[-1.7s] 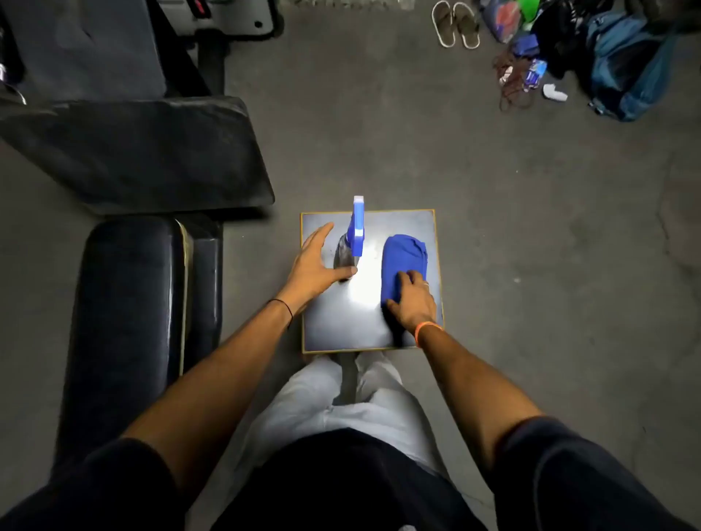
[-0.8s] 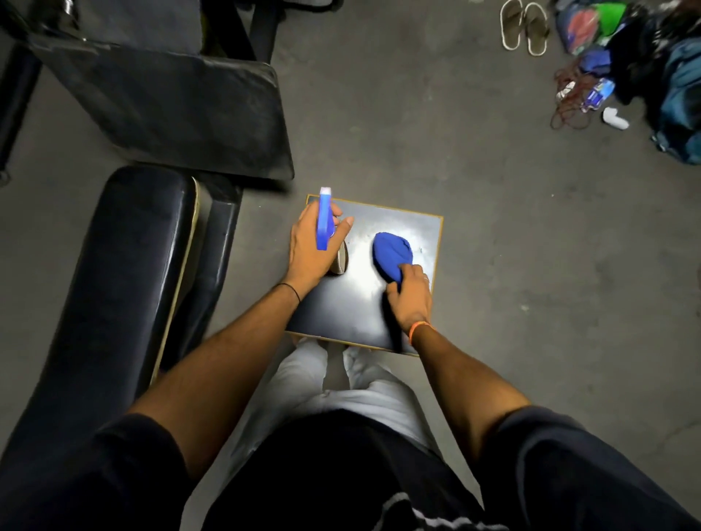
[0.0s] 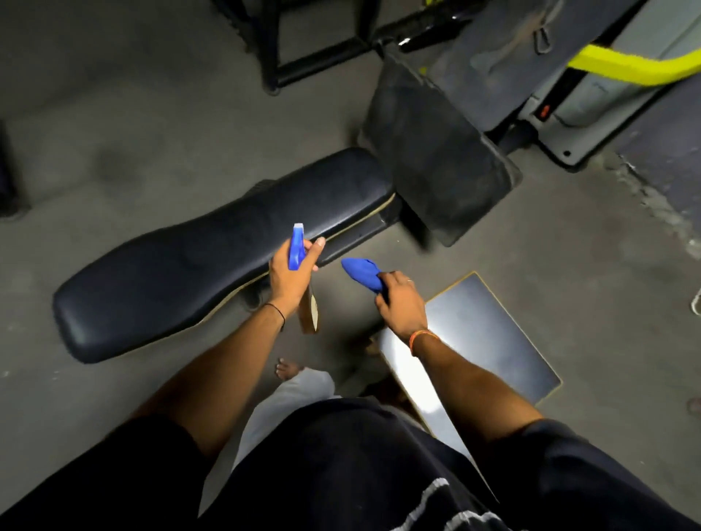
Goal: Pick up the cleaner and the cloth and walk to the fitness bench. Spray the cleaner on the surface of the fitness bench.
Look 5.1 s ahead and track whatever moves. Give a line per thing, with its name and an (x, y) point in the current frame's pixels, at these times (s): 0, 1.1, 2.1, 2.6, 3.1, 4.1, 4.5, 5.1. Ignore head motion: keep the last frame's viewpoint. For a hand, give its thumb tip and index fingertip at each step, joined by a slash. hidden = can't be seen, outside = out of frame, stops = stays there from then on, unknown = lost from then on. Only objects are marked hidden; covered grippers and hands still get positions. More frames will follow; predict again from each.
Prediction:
clear spray bottle with blue trigger head: (303, 285) (175, 262) (202, 277) (212, 290) (218, 319) (178, 324) (183, 343) (146, 332)
folded blue cloth: (365, 275) (241, 213) (262, 218) (271, 219) stops
left hand: (321, 243)/(314, 253) (182, 226)/(183, 227) (213, 237)/(211, 247) (214, 253)/(220, 271) (219, 285)/(225, 303) (172, 293)/(180, 304) (168, 319)/(174, 324) (116, 313)/(121, 316)
right hand: (380, 297)/(380, 278) (248, 217)/(248, 205) (259, 230)/(252, 220) (252, 225)/(241, 206) (242, 232)/(234, 216) (206, 237)/(201, 223) (197, 246)/(196, 228) (198, 244)/(196, 227)

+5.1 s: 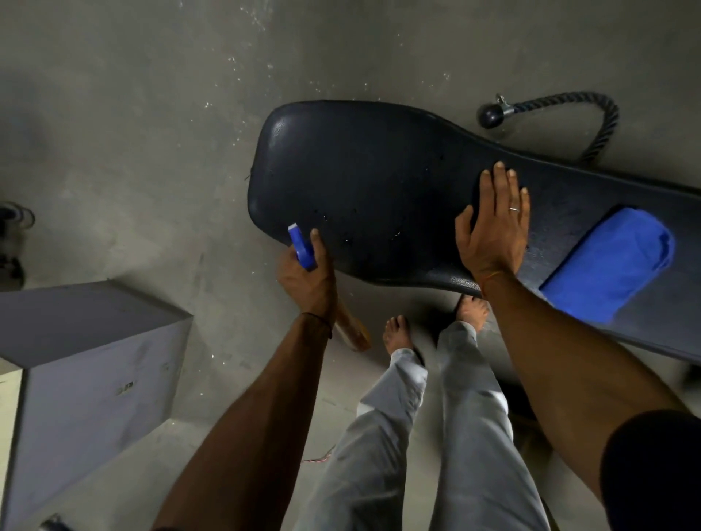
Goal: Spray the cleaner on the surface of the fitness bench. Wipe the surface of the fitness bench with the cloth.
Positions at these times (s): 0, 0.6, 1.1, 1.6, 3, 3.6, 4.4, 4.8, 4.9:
clear spray bottle with blue trigger head: (326, 293) (353, 284) (373, 302) (405, 297) outside outside outside stops
folded blue cloth: (609, 265) (609, 265) (609, 265) (609, 265) (609, 265) (609, 265) (612, 262) (562, 250) (563, 251)
left hand: (314, 235)/(317, 249) (365, 234)/(364, 249) (398, 259)/(391, 277) (440, 258)/(427, 260) (489, 275)/(492, 187) (500, 276)/(512, 190) (505, 274)/(507, 195) (482, 256)/(475, 202) (468, 245)/(458, 196)
right hand: (473, 206)/(495, 173) (475, 205)/(495, 173) (475, 207)/(494, 174) (492, 238)/(489, 214) (646, 303)/(649, 299) (670, 296)/outside (579, 284)/(609, 260) (546, 275)/(555, 249) (555, 265)/(566, 237)

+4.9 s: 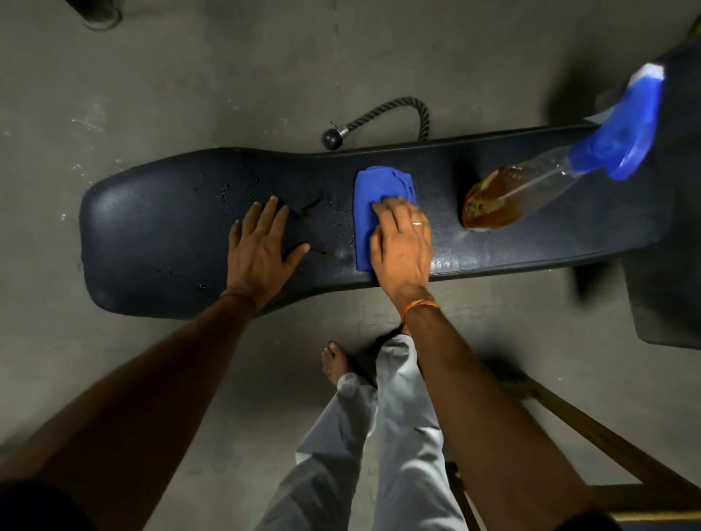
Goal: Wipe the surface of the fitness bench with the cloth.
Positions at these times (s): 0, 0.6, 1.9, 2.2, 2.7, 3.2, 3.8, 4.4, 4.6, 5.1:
folded blue cloth: (384, 218) (355, 192) (330, 221) (313, 215) (299, 223) (290, 196) (262, 214) (256, 215) (248, 171) (240, 171)
left hand: (306, 244)/(281, 206) (302, 215)/(282, 179) (261, 211)/(242, 176) (253, 213)/(233, 177) (250, 213)/(233, 177) (239, 211)/(221, 179) (193, 215)/(174, 184) (185, 213)/(161, 185) stops
right hand: (379, 232)/(380, 206) (339, 189)/(346, 152) (311, 221)/(314, 184) (294, 215)/(299, 180) (283, 225)/(284, 189) (275, 227)/(290, 191) (287, 221)/(289, 196) (239, 223)/(240, 186) (234, 174)/(245, 140) (225, 171)/(237, 139)

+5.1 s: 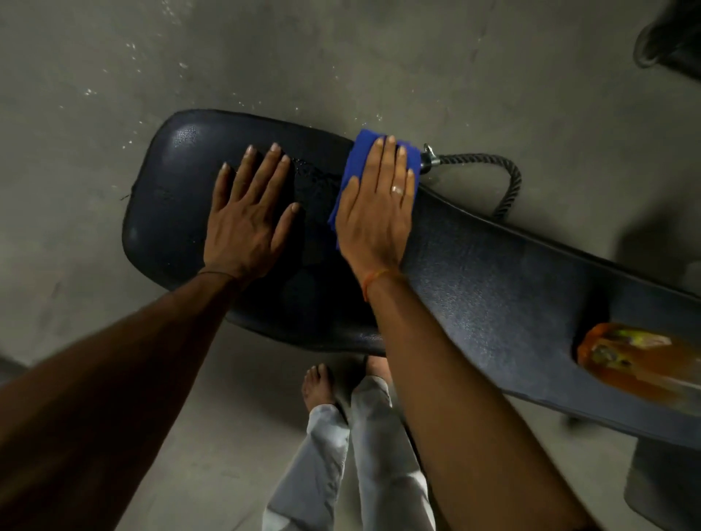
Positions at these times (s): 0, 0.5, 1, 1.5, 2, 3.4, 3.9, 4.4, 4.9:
folded blue cloth: (376, 186) (350, 170) (331, 159) (310, 146) (292, 151) (226, 181) (231, 203) (193, 210) (136, 233)
left hand: (293, 205)/(280, 157) (255, 208)/(247, 154) (247, 203)/(242, 153) (247, 202)/(242, 153) (234, 196)/(231, 151) (261, 207)/(255, 157) (266, 225)/(255, 176) (231, 219)/(200, 178) (175, 240)/(143, 200)
right hand: (364, 181)/(393, 151) (335, 169)/(363, 136) (318, 156)/(345, 122) (296, 143)/(322, 108) (279, 149)/(304, 113) (322, 187)/(328, 154) (322, 186)/(333, 148) (299, 196)/(312, 154) (296, 199)/(313, 159)

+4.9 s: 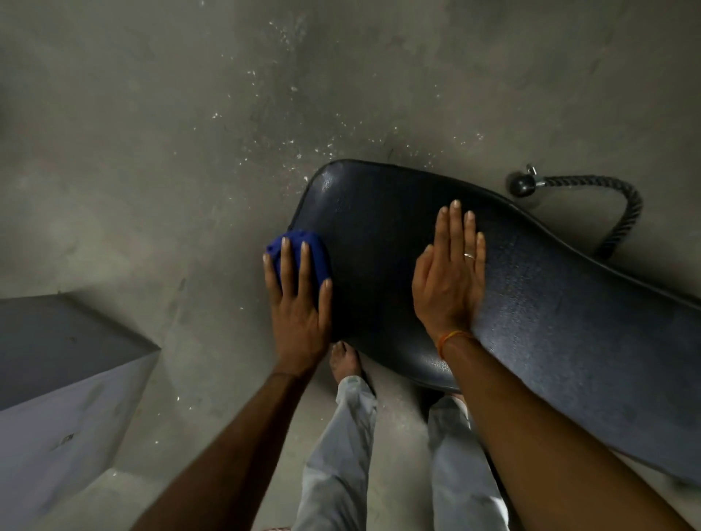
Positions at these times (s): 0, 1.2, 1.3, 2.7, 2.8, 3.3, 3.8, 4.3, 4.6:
folded blue cloth: (298, 274) (363, 223) (371, 184) (400, 298) (410, 285) (447, 290) (457, 334) (501, 304) (549, 265)
left hand: (328, 281)/(304, 245) (385, 249)/(384, 205) (400, 201)/(395, 157) (431, 337)/(435, 291) (433, 325)/(447, 280) (475, 331)/(484, 283) (493, 377)/(500, 329) (545, 343)/(547, 294) (593, 297)/(594, 249)
right hand: (434, 248)/(454, 211) (446, 246)/(463, 210) (454, 245)/(479, 213) (507, 282)/(525, 246) (529, 306)/(546, 267) (557, 311)/(596, 281) (583, 314)/(610, 285) (638, 339)/(677, 314) (667, 347)/(681, 320)

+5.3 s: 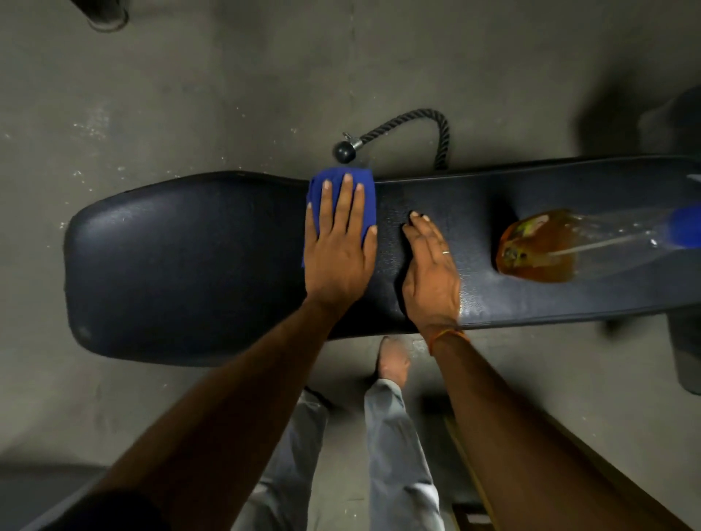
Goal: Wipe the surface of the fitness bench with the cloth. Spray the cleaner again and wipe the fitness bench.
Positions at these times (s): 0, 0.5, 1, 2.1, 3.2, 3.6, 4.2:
clear spray bottle with blue trigger head: (613, 241) (613, 241) (613, 241) (432, 365) (455, 382) (478, 389) (500, 378)
folded blue cloth: (341, 215) (304, 262) (304, 269) stops
left hand: (369, 227)/(349, 188) (357, 256)/(334, 208) (386, 302)/(372, 205) (383, 298)/(372, 208) (387, 308)/(437, 212) (388, 308)/(439, 210) (393, 313)/(444, 209)
right hand: (420, 259)/(410, 226) (419, 268)/(404, 237) (549, 308)/(567, 299) (472, 347)/(462, 385) (541, 374)/(509, 387) (578, 380)/(541, 389) (635, 387)/(586, 389)

